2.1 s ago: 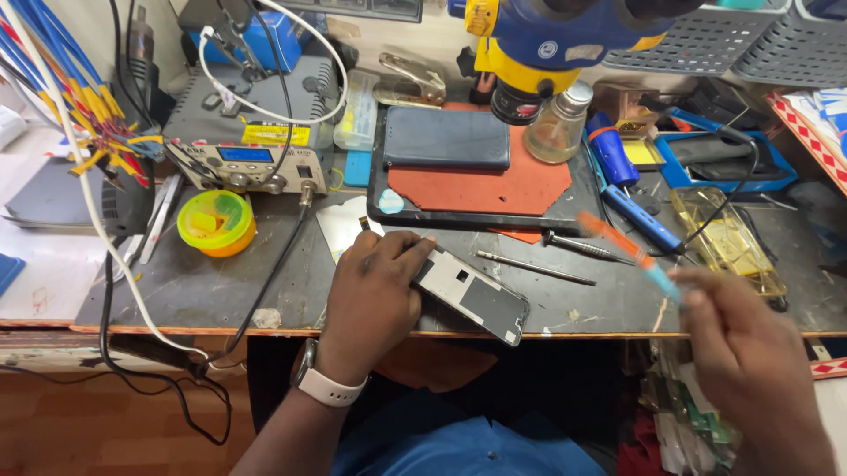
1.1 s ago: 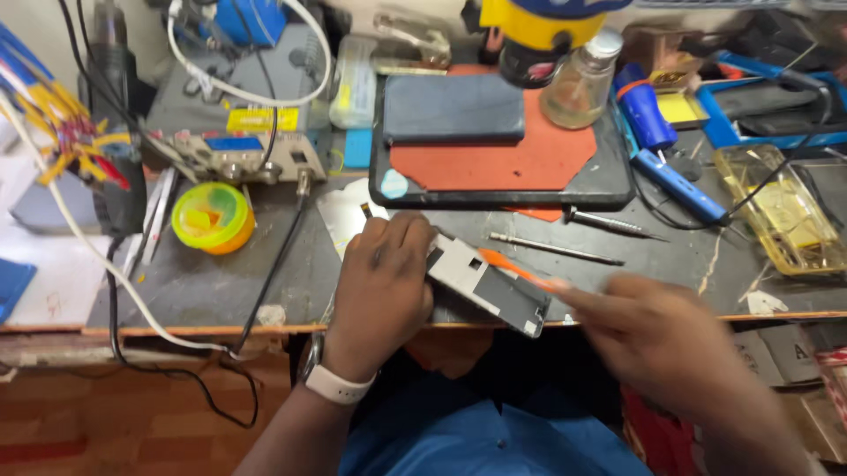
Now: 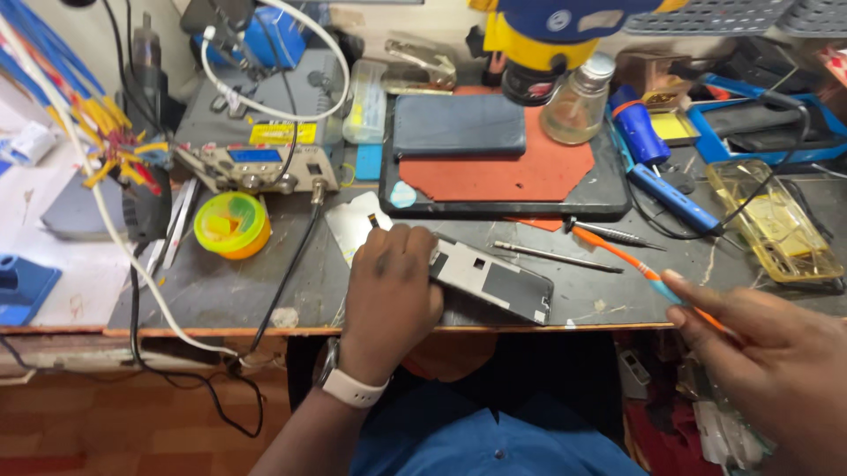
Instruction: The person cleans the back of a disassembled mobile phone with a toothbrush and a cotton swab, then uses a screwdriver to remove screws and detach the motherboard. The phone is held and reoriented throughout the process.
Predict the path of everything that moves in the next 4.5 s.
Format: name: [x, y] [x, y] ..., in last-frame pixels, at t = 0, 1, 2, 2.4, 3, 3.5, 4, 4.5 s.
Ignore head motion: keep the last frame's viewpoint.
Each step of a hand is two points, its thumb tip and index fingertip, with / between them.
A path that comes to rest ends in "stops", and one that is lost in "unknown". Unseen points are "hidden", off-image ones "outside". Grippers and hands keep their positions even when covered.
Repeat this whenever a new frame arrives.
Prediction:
disassembled phone body: [487, 280] [472, 274] [475, 277] [475, 279] [473, 280] [471, 281] [465, 281] [472, 280]
orange and blue toothbrush: [658, 282] [498, 287] [464, 309] [510, 286] [572, 300] [569, 306] [533, 281] [475, 301]
left hand: [427, 280]/[428, 250] [424, 297]/[425, 250] [467, 318]/[426, 207] [465, 322]/[424, 200] [457, 325]/[438, 213] [456, 325]/[442, 234] [456, 323]/[440, 226] [458, 326]/[426, 210]
right hand: [666, 324]/[659, 283] [512, 337]/[496, 306] [499, 349]/[478, 305] [522, 317]/[519, 294] [581, 347]/[565, 295] [583, 347]/[574, 301] [535, 328]/[526, 275] [508, 341]/[488, 297]

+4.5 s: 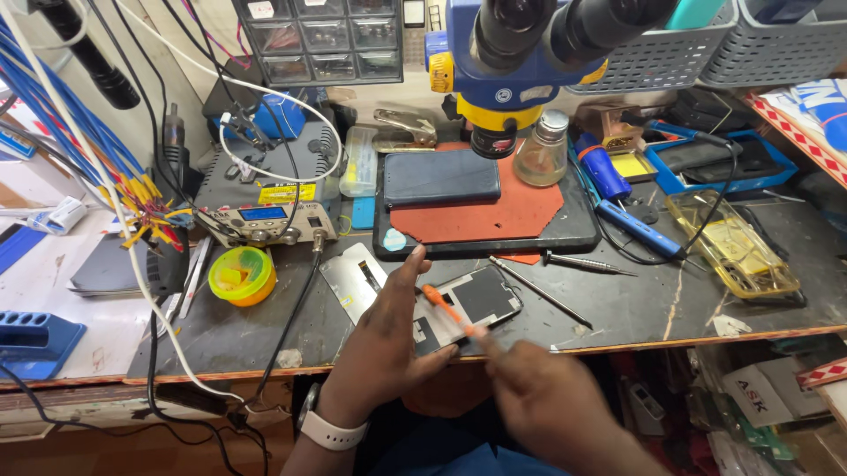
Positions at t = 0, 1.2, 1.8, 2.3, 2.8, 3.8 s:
orange and blue toothbrush: [470, 329] [520, 319] [513, 332] [493, 309] [448, 348] [623, 278]
left hand: [455, 352]/[416, 247] [458, 348]/[396, 237] [466, 358]/[403, 239] [466, 358]/[391, 237] [466, 354]/[394, 236] [467, 354]/[418, 242]
right hand: [504, 365]/[482, 324] [540, 382]/[519, 338] [525, 395]/[507, 351] [498, 372]/[479, 319] [498, 388]/[466, 327] [658, 336]/[653, 293]

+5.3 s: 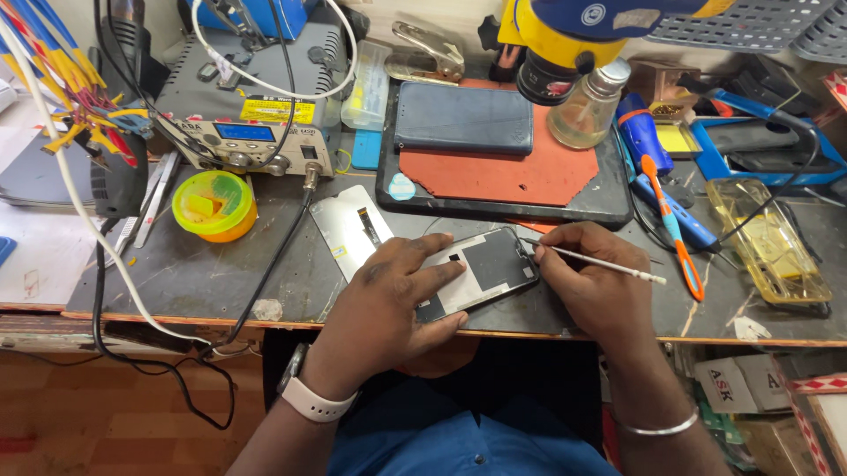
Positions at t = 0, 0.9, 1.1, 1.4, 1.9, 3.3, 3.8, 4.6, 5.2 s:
thin metal screwdriver tool: [592, 260] [589, 263] [578, 273] [569, 261] [586, 263] [582, 260] [583, 261] [568, 250] [576, 260]
right hand: [541, 251]/[547, 244] [539, 248]/[547, 242] [533, 253]/[538, 247] [524, 243]/[532, 240] [537, 250]/[547, 246] [530, 245]/[540, 241] [531, 246]/[541, 245] [518, 243]/[525, 233] [520, 253]/[525, 245]

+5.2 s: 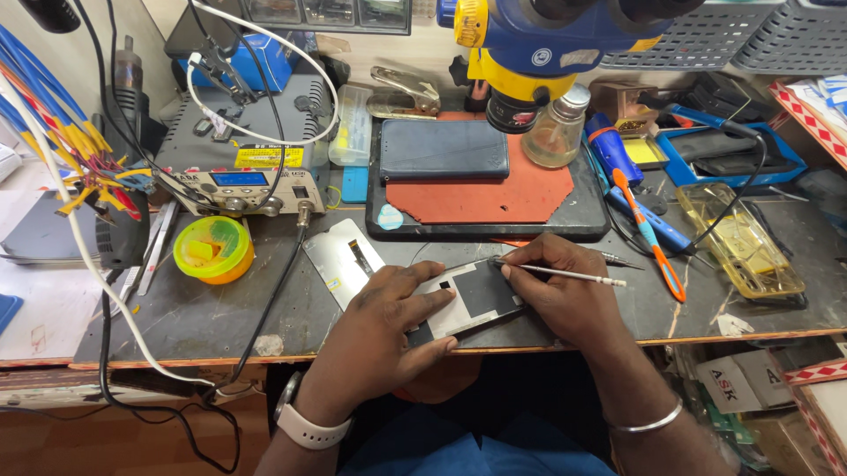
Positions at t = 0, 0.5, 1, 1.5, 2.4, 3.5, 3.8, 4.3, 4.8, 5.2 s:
thin metal screwdriver tool: [559, 272] [556, 272] [555, 274] [586, 279] [572, 278] [566, 271] [564, 273] [558, 266] [568, 273] [557, 269]
right hand: [507, 270]/[511, 261] [503, 269]/[508, 259] [503, 270]/[510, 262] [529, 268]/[537, 266] [521, 268]/[531, 265] [516, 267]/[523, 263] [515, 265]/[521, 260] [508, 262]/[512, 256] [517, 266]/[522, 263] [509, 262]/[514, 257]

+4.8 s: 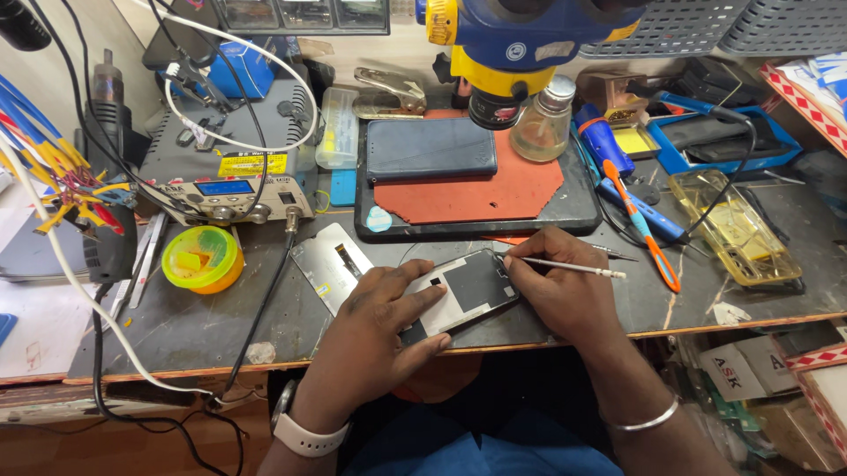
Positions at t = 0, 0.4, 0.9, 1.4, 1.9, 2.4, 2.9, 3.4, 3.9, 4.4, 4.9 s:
disassembled phone body: [455, 292] [454, 293] [455, 294] [454, 293] [454, 295] [454, 296] [457, 292] [459, 312] [462, 331] stops
thin metal screwdriver tool: [562, 266] [551, 262] [559, 260] [553, 264] [545, 268] [543, 269] [572, 270] [536, 283] [551, 288] [552, 281] [545, 274]
left hand: [446, 344]/[439, 290] [445, 345]/[440, 292] [446, 345]/[439, 288] [446, 345]/[439, 289] [447, 347]/[439, 290] [446, 346]/[440, 291] [446, 345]/[442, 290] [435, 363]/[439, 307] [429, 374]/[460, 317] [424, 360]/[457, 315] [408, 357]/[457, 313]
right hand: [511, 261]/[516, 257] [503, 257]/[507, 251] [507, 257]/[512, 254] [503, 260]/[508, 255] [493, 265]/[499, 256] [492, 267]/[496, 257] [518, 258]/[526, 256] [491, 266]/[489, 252] [500, 275]/[505, 264] [499, 278]/[504, 267] [491, 273]/[497, 263]

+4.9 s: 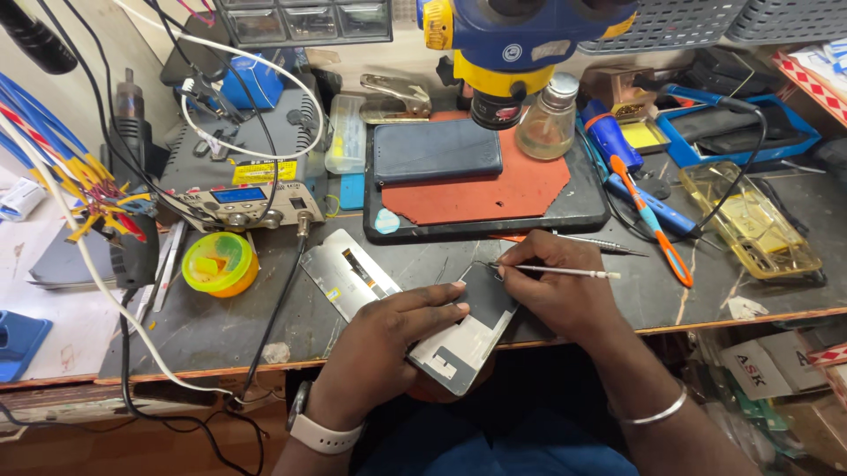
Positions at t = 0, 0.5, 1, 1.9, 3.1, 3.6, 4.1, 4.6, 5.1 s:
thin metal screwdriver tool: [555, 270] [538, 266] [540, 266] [542, 273] [542, 275] [540, 285] [539, 273] stops
left hand: [419, 355]/[467, 311] [419, 352]/[466, 312] [420, 353]/[467, 312] [425, 351]/[468, 313] [421, 353]/[465, 314] [443, 371]/[470, 312] [442, 372]/[472, 315] [440, 370]/[470, 311] [448, 383]/[469, 313]
right hand: [501, 270]/[507, 260] [489, 270]/[495, 260] [493, 271]/[493, 260] [492, 279]/[491, 269] [489, 280]/[488, 271] [487, 280]/[490, 268] [486, 280]/[489, 270] [485, 277]/[486, 264] [499, 268]/[502, 260]

